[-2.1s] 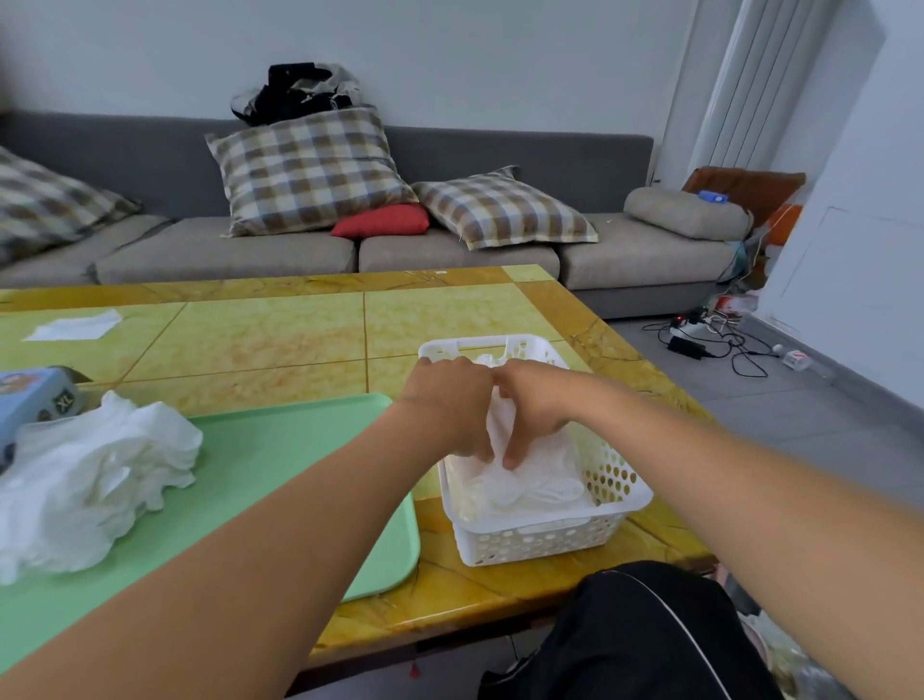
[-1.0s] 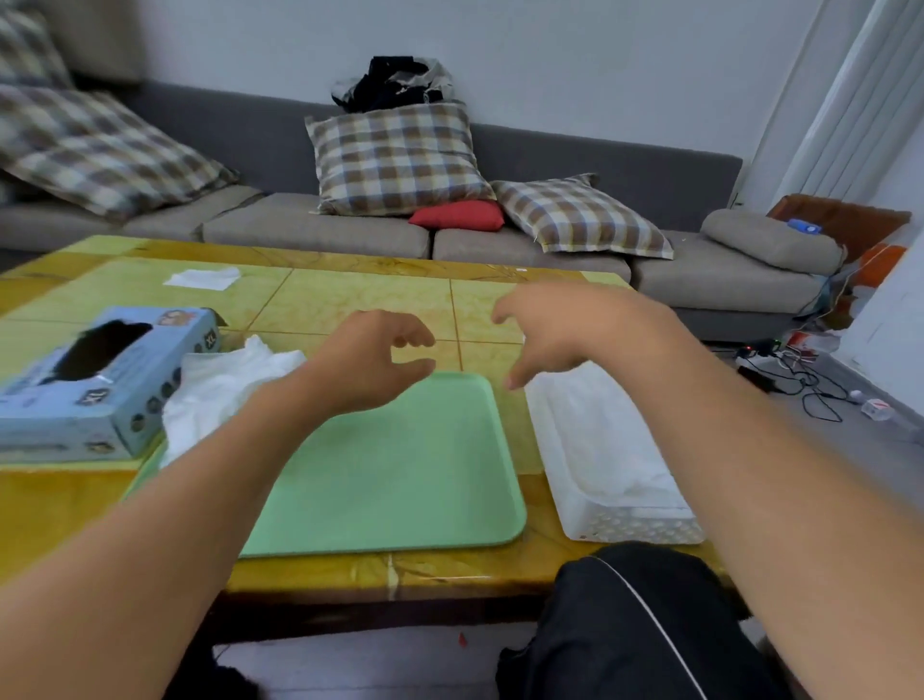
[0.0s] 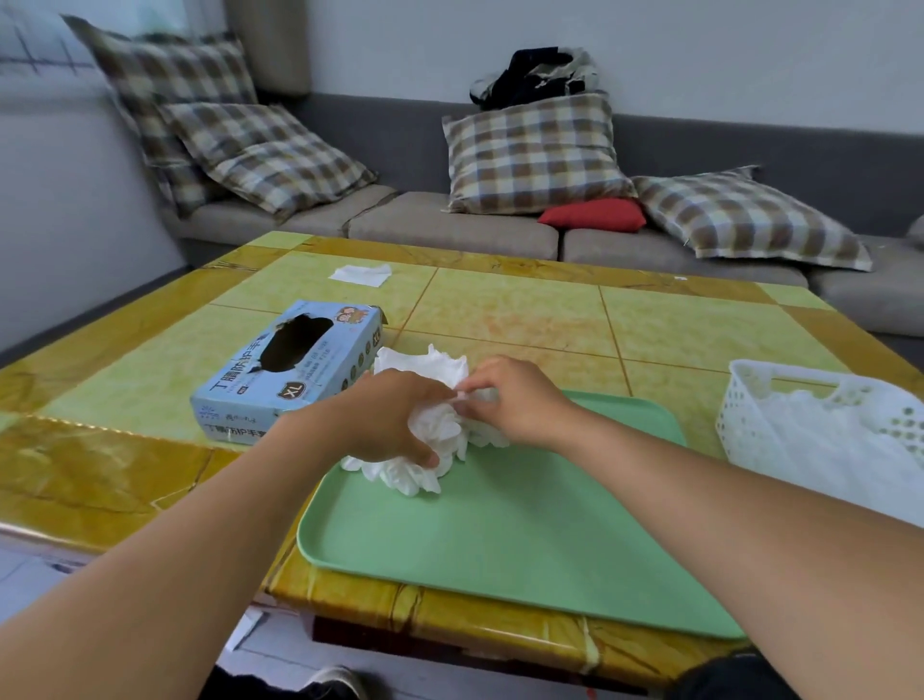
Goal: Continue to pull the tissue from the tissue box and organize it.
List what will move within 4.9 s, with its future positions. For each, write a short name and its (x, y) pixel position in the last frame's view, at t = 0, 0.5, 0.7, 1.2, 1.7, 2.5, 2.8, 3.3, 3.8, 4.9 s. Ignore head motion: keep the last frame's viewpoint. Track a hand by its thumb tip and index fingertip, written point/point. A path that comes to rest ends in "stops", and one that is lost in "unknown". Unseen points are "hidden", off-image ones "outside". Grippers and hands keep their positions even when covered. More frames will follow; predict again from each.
white disposable glove: (455, 411) (516, 467) (570, 490) (653, 390) (651, 370) (652, 323) (663, 412) (686, 527) (664, 550) (664, 550)
left hand: (443, 458)/(460, 388) (473, 388)/(451, 362) (509, 344)/(457, 383) (636, 302)/(643, 349) (587, 310)/(644, 325) (587, 253)/(615, 262) (593, 389)/(603, 418) (556, 562)/(603, 585) (377, 351)/(385, 345) (548, 335)/(564, 317)
right hand: (451, 405)/(452, 396) (567, 498)/(590, 486) (603, 472)/(610, 469) (618, 344)/(593, 282) (631, 333)/(614, 338) (665, 278)/(661, 284) (628, 423)/(645, 426) (633, 570)/(650, 571) (489, 361)/(483, 349) (612, 267)/(602, 287)

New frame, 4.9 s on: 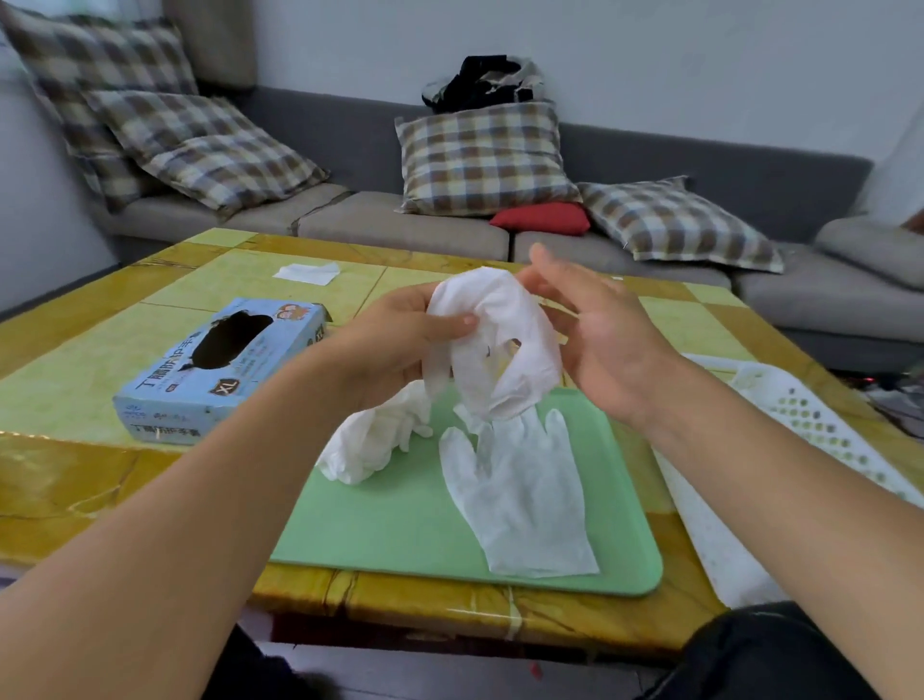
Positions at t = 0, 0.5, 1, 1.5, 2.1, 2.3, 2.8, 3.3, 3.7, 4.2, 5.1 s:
white disposable glove: (520, 491) (520, 491) (520, 491) (520, 491) (520, 491) (520, 491) (520, 491) (520, 491) (520, 491) (562, 503) (580, 416)
white disposable glove: (494, 339) (547, 315) (554, 403) (536, 365) (541, 388) (538, 406) (560, 288) (530, 435) (529, 461) (530, 476) (556, 398)
left hand: (475, 326)/(490, 310) (500, 352)/(553, 300) (568, 313)/(555, 304) (501, 331)/(531, 316) (539, 324)/(545, 318) (534, 345)/(554, 321) (535, 276)/(547, 268) (507, 490)/(516, 480) (501, 507)/(524, 511) (502, 546)/(504, 537) (563, 309)/(558, 306)
right hand: (527, 262)/(522, 281) (558, 316)/(564, 263) (558, 350)/(559, 349) (558, 358)/(540, 342) (564, 353)/(536, 318) (562, 370)/(529, 368) (570, 293)/(575, 266) (564, 482)/(557, 476) (569, 522)/(561, 517) (583, 579)/(569, 537) (629, 322)/(547, 332)

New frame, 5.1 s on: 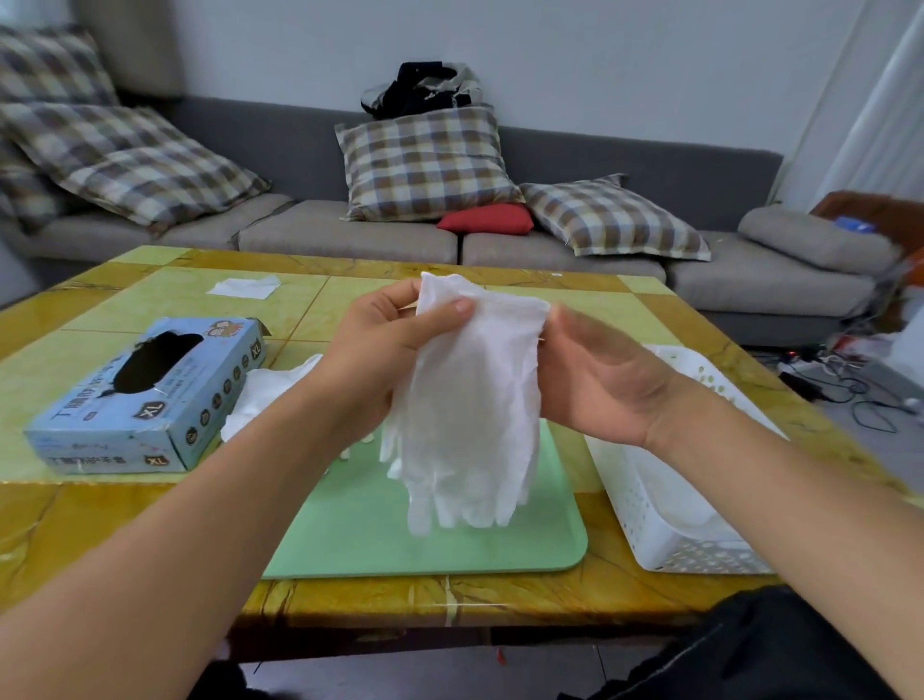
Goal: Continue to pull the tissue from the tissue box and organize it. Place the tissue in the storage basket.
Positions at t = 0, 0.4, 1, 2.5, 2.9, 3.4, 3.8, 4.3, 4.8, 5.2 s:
white disposable glove: (465, 407) (623, 309) (759, 223) hidden hidden hidden hidden hidden hidden hidden
white disposable glove: (471, 393) (594, 298) (731, 221) hidden hidden hidden hidden hidden hidden hidden
white disposable glove: hidden hidden hidden hidden hidden (290, 410) (410, 420) (385, 393) (424, 395) (425, 424)
left hand: (469, 309)/(470, 306) (580, 221)/(572, 223) (729, 168)/(697, 174) (392, 328)/(402, 321) (258, 450)/(255, 392) (301, 439)/(284, 375) (305, 415)/(294, 379) (384, 341)/(400, 351) (421, 355)/(426, 351) (426, 371)/(432, 380)
right hand: (520, 318)/(463, 332) (627, 244)/(599, 223) (762, 203)/(751, 184) (440, 358)/(424, 325) (303, 419)/(300, 421) (307, 426)/(338, 424) (403, 387)/(409, 400) (437, 326)/(434, 320) (448, 336)/(434, 328) (444, 369)/(443, 349)

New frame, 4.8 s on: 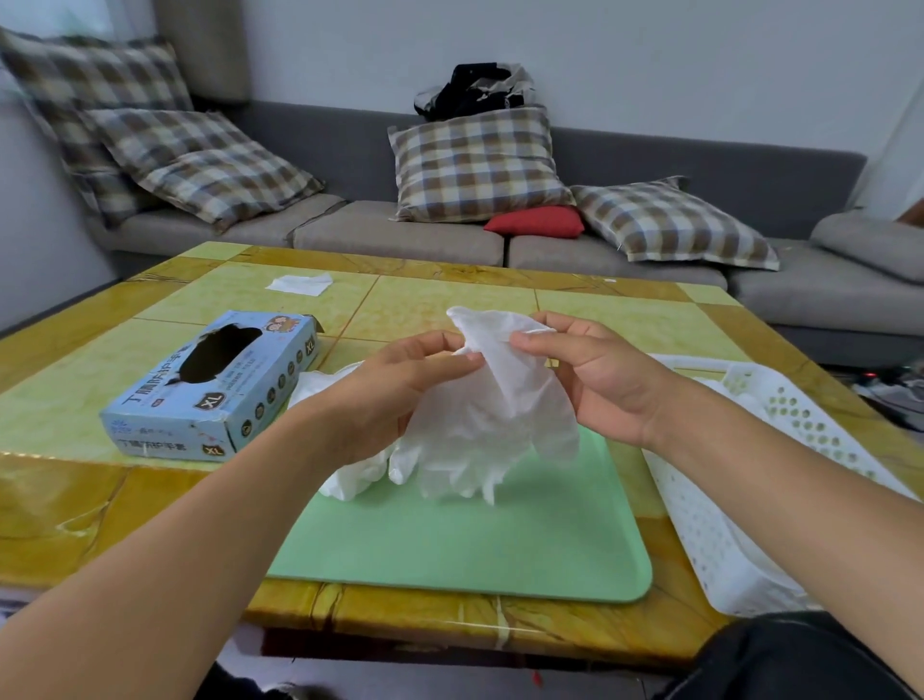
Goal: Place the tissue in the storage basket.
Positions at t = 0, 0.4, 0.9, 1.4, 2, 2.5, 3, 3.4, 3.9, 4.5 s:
white disposable glove: (484, 404) (480, 434) (492, 429) (498, 497) stops
white disposable glove: hidden hidden hidden hidden (351, 402) (360, 395) (475, 354) (493, 376) (510, 404) (514, 341)
left hand: (482, 363)/(485, 358) (483, 378)/(488, 387) (471, 473)/(481, 467) (378, 350)/(393, 348) (347, 416)/(326, 360) (358, 433)/(360, 372) (397, 385)/(385, 372) (500, 348)/(504, 339) (514, 315)/(493, 314) (500, 369)/(488, 302)
right hand: (511, 344)/(496, 334) (501, 377)/(500, 356) (530, 462)/(519, 458) (442, 410)/(438, 409) (375, 417)/(373, 411) (386, 388)/(401, 404) (512, 301)/(494, 296) (519, 323)/(486, 343) (528, 350)/(507, 358) (524, 363)/(515, 352)

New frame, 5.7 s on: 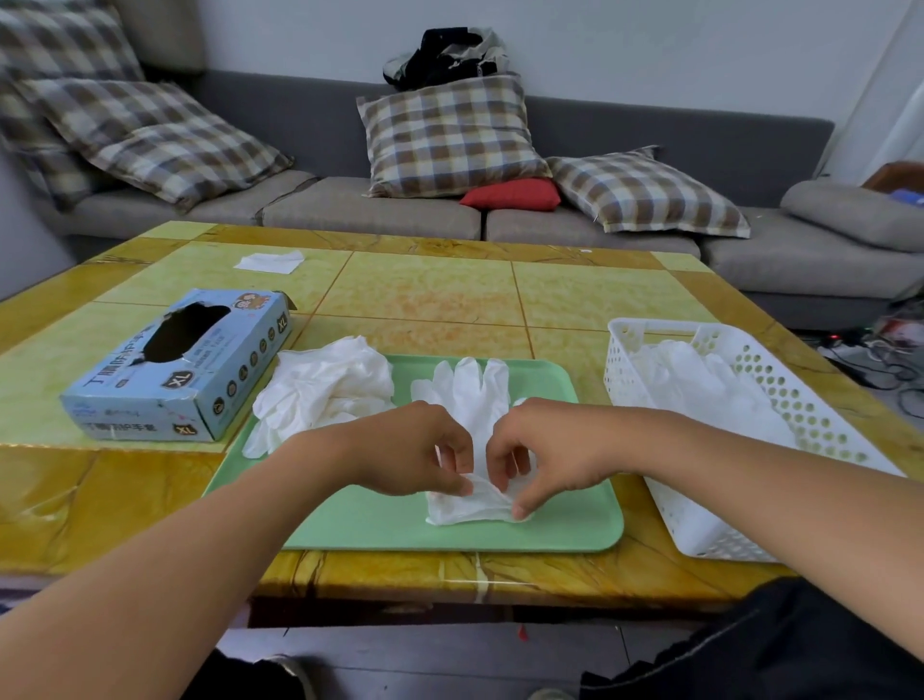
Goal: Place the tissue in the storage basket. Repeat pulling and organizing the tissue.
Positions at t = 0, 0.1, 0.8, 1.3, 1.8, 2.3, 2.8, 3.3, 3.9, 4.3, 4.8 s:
white disposable glove: (469, 508) (469, 508) (488, 379) (565, 338) (855, 262) (808, 248) (783, 420) (766, 455) (751, 438) (740, 439) (719, 416)
white disposable glove: (476, 433) (476, 432) (500, 365) (559, 327) (825, 256) (792, 243) (769, 411) (754, 452) (745, 433) (739, 434) (718, 410)
left hand: (471, 484)/(465, 476) (470, 477)/(463, 476) (489, 330)/(489, 326) (552, 255)/(558, 250) (851, 99)/(824, 133) (790, 267)/(735, 267) (736, 493)/(746, 462) (751, 413)/(700, 418) (741, 475)/(696, 428) (747, 488)/(690, 419) (547, 318)/(551, 303)
right hand: (505, 519)/(494, 487) (506, 522)/(496, 488) (534, 317)/(502, 327) (591, 259)/(570, 258) (866, 134)/(829, 133) (810, 261)/(799, 241) (809, 496)/(786, 485) (734, 441)/(729, 441) (704, 404)/(683, 367) (743, 486)/(704, 414) (582, 354)/(566, 332)

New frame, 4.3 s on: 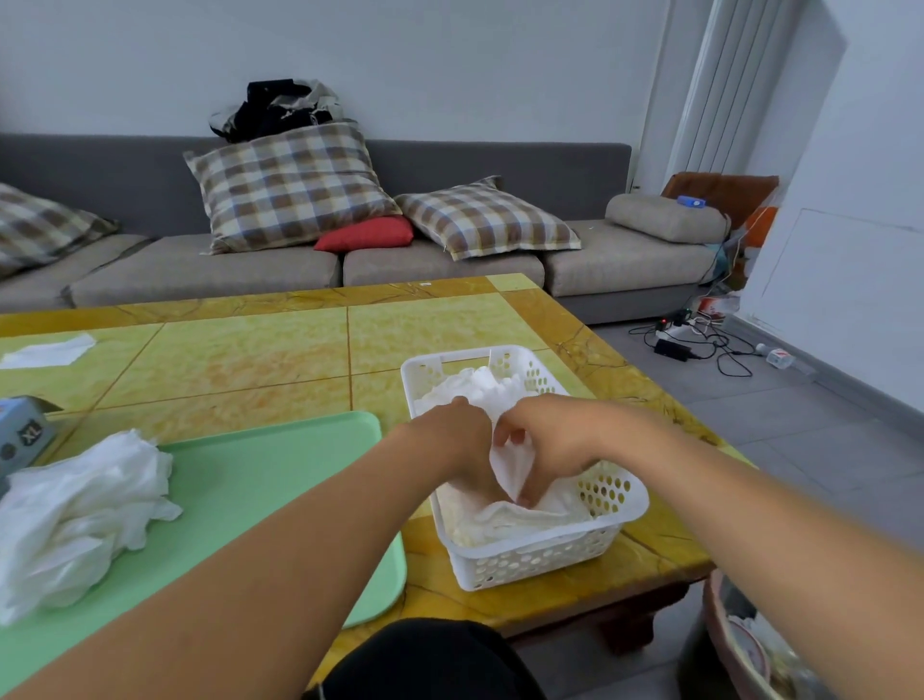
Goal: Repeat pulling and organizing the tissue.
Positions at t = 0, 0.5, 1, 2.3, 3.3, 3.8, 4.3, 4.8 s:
white disposable glove: (505, 462) (469, 450) (469, 450) hidden hidden hidden hidden hidden
white disposable glove: (508, 456) (471, 443) (471, 443) hidden hidden hidden hidden hidden
white disposable glove: hidden hidden hidden (170, 456) (217, 474) (212, 514) (260, 430) (257, 548)
left hand: (519, 508)/(479, 448) (286, 387)/(290, 372) (98, 576)/(65, 496) (152, 408)/(178, 427) (219, 431)/(253, 416) (224, 456)/(242, 436) (225, 457)/(224, 447) (213, 572)/(236, 557)
right hand: (518, 505)/(493, 439) (317, 421)/(312, 397) (88, 534)/(84, 497) (165, 408)/(190, 398) (217, 418)/(211, 363) (223, 455)/(229, 453) (274, 443)/(277, 438) (238, 557)/(281, 563)

